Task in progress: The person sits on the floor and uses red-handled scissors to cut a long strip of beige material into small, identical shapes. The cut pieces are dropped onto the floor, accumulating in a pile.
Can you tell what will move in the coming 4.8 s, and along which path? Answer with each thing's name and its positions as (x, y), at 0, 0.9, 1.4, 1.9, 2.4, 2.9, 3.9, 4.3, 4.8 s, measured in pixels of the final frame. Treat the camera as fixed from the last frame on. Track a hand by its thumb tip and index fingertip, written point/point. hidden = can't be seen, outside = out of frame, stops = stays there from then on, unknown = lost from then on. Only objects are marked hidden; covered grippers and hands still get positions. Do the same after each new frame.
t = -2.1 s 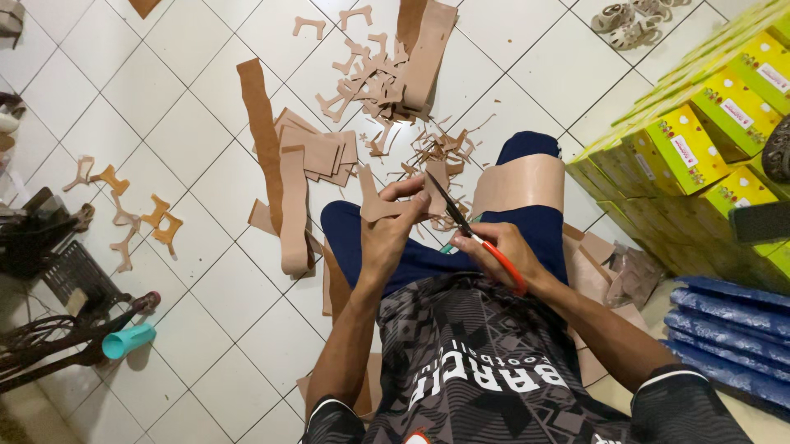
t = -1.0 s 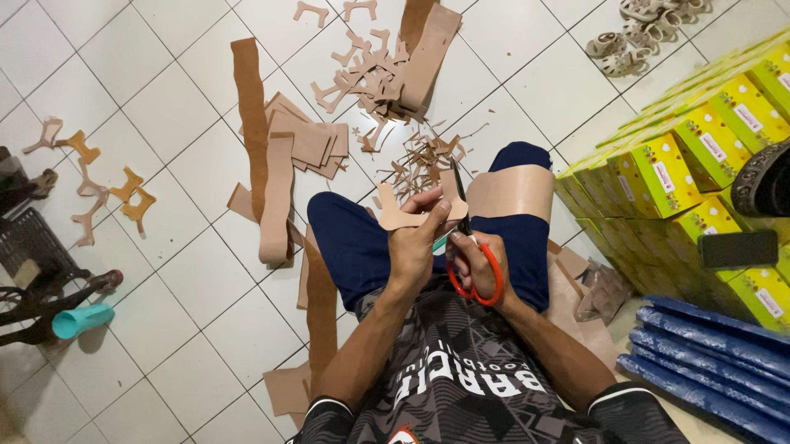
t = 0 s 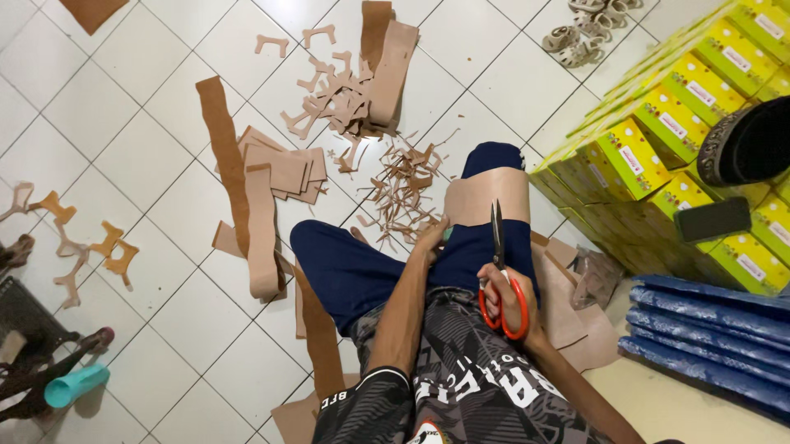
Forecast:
red-handled scissors: (500, 266) (445, 260) (440, 255) (433, 251) (421, 271) (411, 266) (406, 265) (406, 250) (421, 257)
long beige strip: (489, 196) (429, 181) (398, 196) (387, 196) (403, 198) (408, 207) (399, 205) (417, 219) (436, 208)
left hand: (455, 200)/(460, 212) (372, 171)/(369, 157) (309, 211)/(307, 196) (321, 221)/(321, 207) (358, 214)/(360, 208) (374, 227)/(370, 219) (351, 223)/(350, 222) (371, 237)/(366, 238) (374, 240)/(369, 229)
right hand: (493, 267)/(480, 279) (444, 264)/(432, 273) (435, 258)/(429, 277) (427, 255)/(417, 267) (426, 269)/(405, 285) (405, 268)/(393, 272) (408, 266)/(395, 281) (410, 254)/(393, 265) (414, 260)/(421, 279)

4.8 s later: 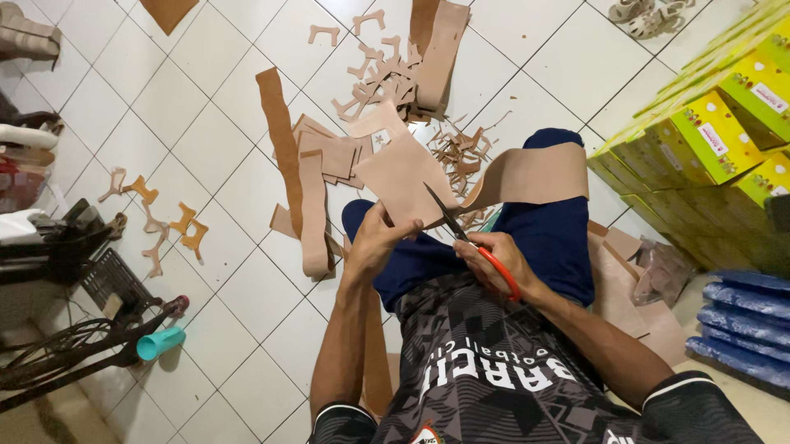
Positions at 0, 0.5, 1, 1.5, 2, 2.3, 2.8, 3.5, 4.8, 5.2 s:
red-handled scissors: (465, 241) (480, 234) (479, 229) (482, 231) (486, 236) (489, 234) (493, 235) (488, 245) (493, 242) (487, 246)
long beige strip: (481, 191) (506, 167) (518, 167) (524, 171) (527, 171) (532, 173) (531, 171) (516, 176) (514, 177) (502, 181)
left hand: (418, 222)/(414, 212) (435, 187)/(425, 164) (435, 175)/(427, 148) (442, 189)/(437, 160) (442, 186)/(439, 167) (449, 196)/(450, 186) (452, 200)/(453, 193) (455, 202)/(445, 182) (459, 206)/(451, 184) (438, 192)/(434, 171)
right hand: (457, 243)/(464, 263) (469, 238)/(473, 252) (469, 235)/(468, 237) (473, 234)/(470, 248) (474, 243)/(478, 254) (476, 239)/(478, 256) (482, 238)/(470, 252) (478, 249)/(471, 261) (482, 247)/(471, 250) (473, 253)/(471, 252)

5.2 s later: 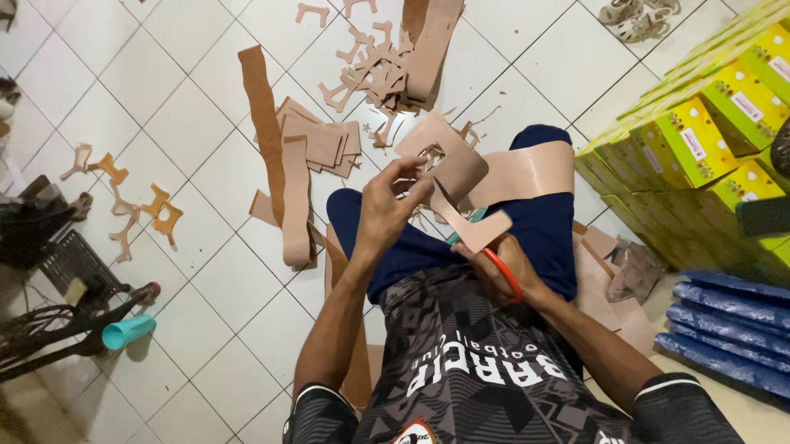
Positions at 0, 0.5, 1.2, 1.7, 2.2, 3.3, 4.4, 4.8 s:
red-handled scissors: (474, 241) (474, 239) (459, 240) (458, 241) (451, 210) (451, 225) (459, 234) (472, 232)
long beige strip: (494, 175) (494, 174) (497, 171) (499, 176) (492, 175) (486, 177) (498, 180) (531, 171)
left hand: (429, 184)/(425, 162) (434, 199)/(433, 183) (436, 213)/(431, 192) (436, 216)/(429, 194) (414, 185)/(407, 170) (405, 182)/(405, 179) (407, 208)/(396, 197) (413, 202)/(405, 196)
right hand: (460, 246)/(458, 246) (463, 240)/(450, 244) (453, 245)/(446, 262) (449, 245)/(450, 265) (453, 213)/(440, 233) (454, 235)/(439, 240) (457, 239)/(460, 262) (464, 238)/(454, 241)

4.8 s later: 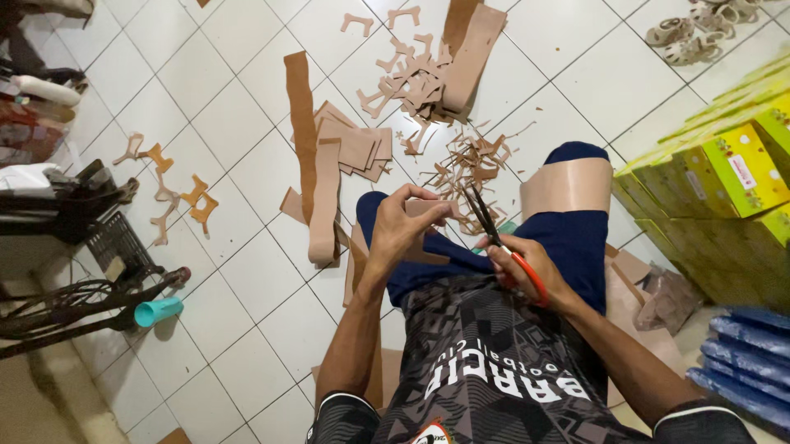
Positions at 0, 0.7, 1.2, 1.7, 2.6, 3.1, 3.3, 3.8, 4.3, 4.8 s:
red-handled scissors: (499, 243) (494, 243) (516, 211) (510, 234) (506, 241) (508, 233) (509, 232) (510, 229) stops
U-shaped beige cutout: (417, 237) (434, 247) (453, 258) (428, 169) (432, 180) (449, 204) (451, 208) (461, 202) (437, 183) (441, 189)
left hand: (442, 208)/(434, 202) (459, 212)/(456, 210) (456, 205)/(473, 217) (464, 179)/(444, 143) (470, 190)/(456, 156) (481, 201)/(479, 190) (479, 205)/(472, 189) (484, 200)/(476, 183) (477, 191)/(469, 170) (483, 196)/(477, 176)
right hand: (491, 248)/(479, 251) (496, 246)/(479, 264) (497, 226)/(496, 219) (502, 238)/(491, 236) (493, 242)/(498, 261) (496, 236)/(497, 257) (501, 240)/(489, 251) (498, 232)/(492, 249) (491, 230)/(482, 213) (496, 227)/(481, 222)

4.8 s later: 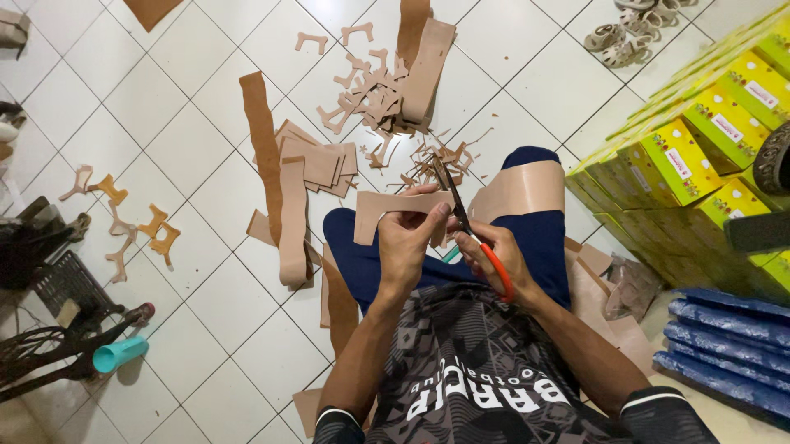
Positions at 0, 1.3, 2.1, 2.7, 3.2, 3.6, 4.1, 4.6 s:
red-handled scissors: (470, 233) (472, 240) (477, 245) stops
U-shaped beige cutout: (402, 202) (431, 165) (436, 180) (448, 201) (459, 214) (454, 226) (467, 239) (451, 246)
left hand: (443, 206)/(436, 187) (432, 194)/(424, 166) (442, 207)/(429, 185) (446, 211)/(435, 183) (461, 224)/(448, 193) (436, 201)/(427, 179) (449, 220)/(441, 200) (442, 227)/(429, 201)
right hand: (460, 235)/(446, 231) (461, 248)/(454, 249) (466, 248)/(469, 270) (464, 250)/(460, 260) (471, 251)/(468, 260) (465, 256)/(460, 267) (463, 254)/(455, 259) (467, 257)/(460, 240)

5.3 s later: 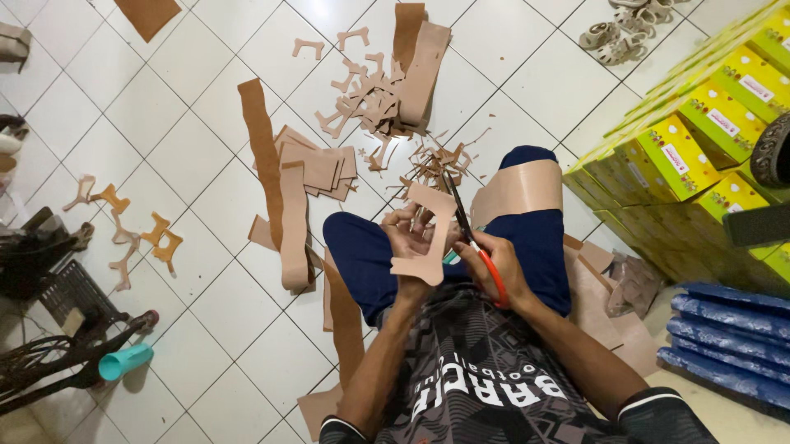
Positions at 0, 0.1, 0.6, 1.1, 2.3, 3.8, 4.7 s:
red-handled scissors: (470, 239) (464, 240) (460, 241) (463, 247) (474, 243) (547, 220) (451, 262)
long beige strip: (521, 189) (521, 189) (521, 189) (521, 189) (521, 189) (496, 185) (432, 197)
U-shaped beige cutout: (439, 236) (425, 232) (411, 236) (400, 229) (424, 237) hidden hidden
left hand: (451, 235)/(410, 211) (444, 223)/(418, 193) (430, 218)/(406, 199) (427, 218)/(417, 192) (445, 220)/(442, 206) (425, 150)/(436, 144) (344, 205)/(335, 191)
right hand: (456, 244)/(459, 256) (451, 245)/(450, 251) (450, 244)/(439, 244) (452, 251)/(447, 261) (467, 248)/(458, 263) (540, 223)/(527, 214) (441, 268)/(444, 269)

